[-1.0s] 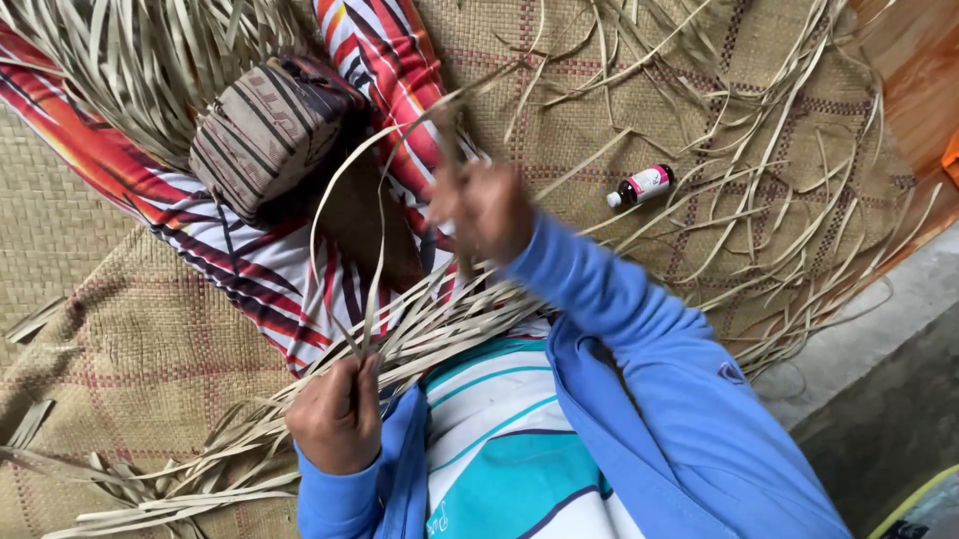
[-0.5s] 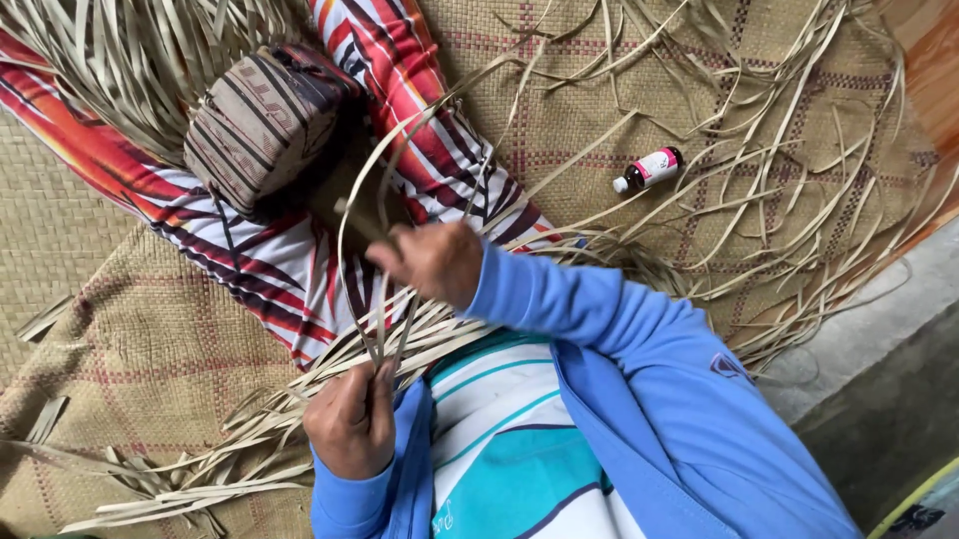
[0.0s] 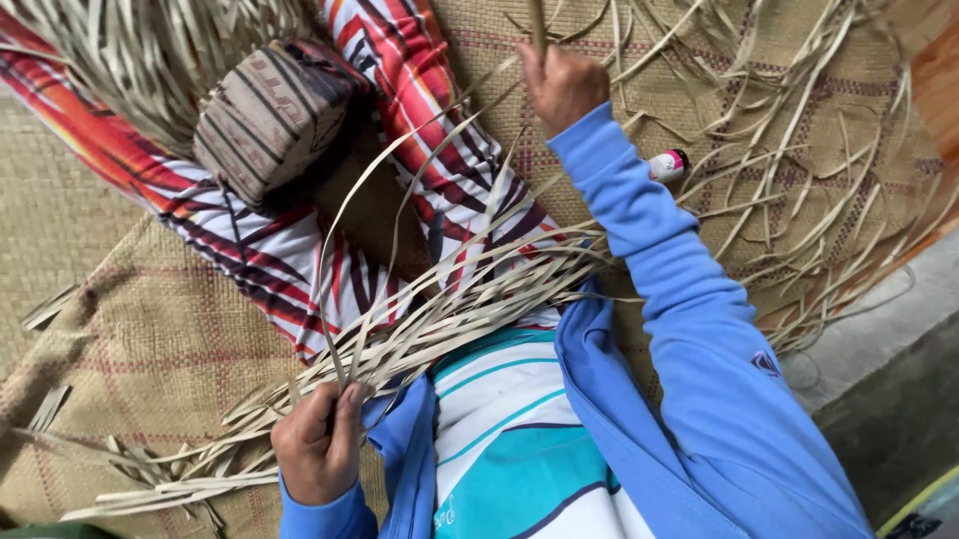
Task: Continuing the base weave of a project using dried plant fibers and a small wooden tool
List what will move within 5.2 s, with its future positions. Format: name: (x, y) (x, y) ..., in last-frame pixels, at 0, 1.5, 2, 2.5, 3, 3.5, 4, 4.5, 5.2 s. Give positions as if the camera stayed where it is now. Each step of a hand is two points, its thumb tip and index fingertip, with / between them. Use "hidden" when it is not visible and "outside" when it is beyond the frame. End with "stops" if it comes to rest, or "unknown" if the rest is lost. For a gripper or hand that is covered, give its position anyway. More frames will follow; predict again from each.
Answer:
small flat wooden tool: (538, 33) (523, 49) (344, 337) (474, 35) (453, 278) (430, 288) (398, 296) (519, 196) (403, 292)
few long dried fiber strips: (327, 292) (399, 309) (407, 258) (425, 294) (342, 295) (350, 295) (370, 271) (341, 285) (382, 270)
left hand: (361, 387)/(366, 393) (381, 382)/(386, 397) (408, 369)/(413, 362) (380, 403)/(389, 421) (347, 336)/(363, 343) (365, 335)/(377, 341) (383, 330)/(388, 334) (345, 333)/(344, 334) (377, 340)/(390, 357)
right hand: (524, 50)/(538, 75) (508, 73)/(515, 96) (349, 355)/(377, 342) (472, 52)/(494, 71) (481, 270)/(472, 267) (444, 291)/(428, 298) (410, 300)/(430, 326) (534, 193)/(546, 239) (427, 298)/(438, 313)

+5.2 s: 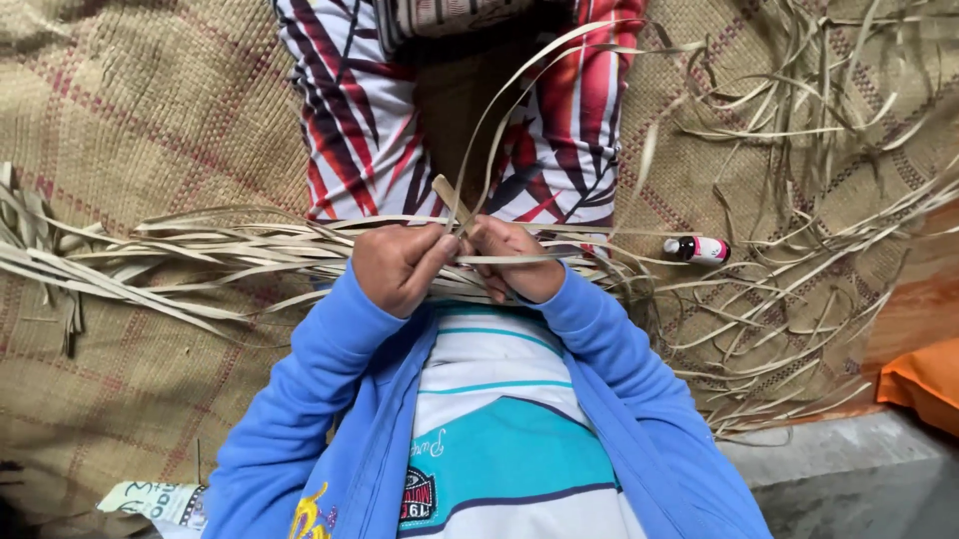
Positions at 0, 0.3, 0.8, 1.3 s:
small flat wooden tool: (456, 205) (453, 204) (548, 193) hidden
few long dried fiber strips: (470, 172) (466, 181) (467, 197) (456, 225)
left hand: (451, 236)/(439, 260) (453, 238)/(437, 262) (441, 242)/(423, 261) (388, 240)/(387, 265)
right hand: (477, 226)/(473, 246) (469, 219)/(468, 253) (562, 200)/(556, 249) (653, 226)/(675, 201)

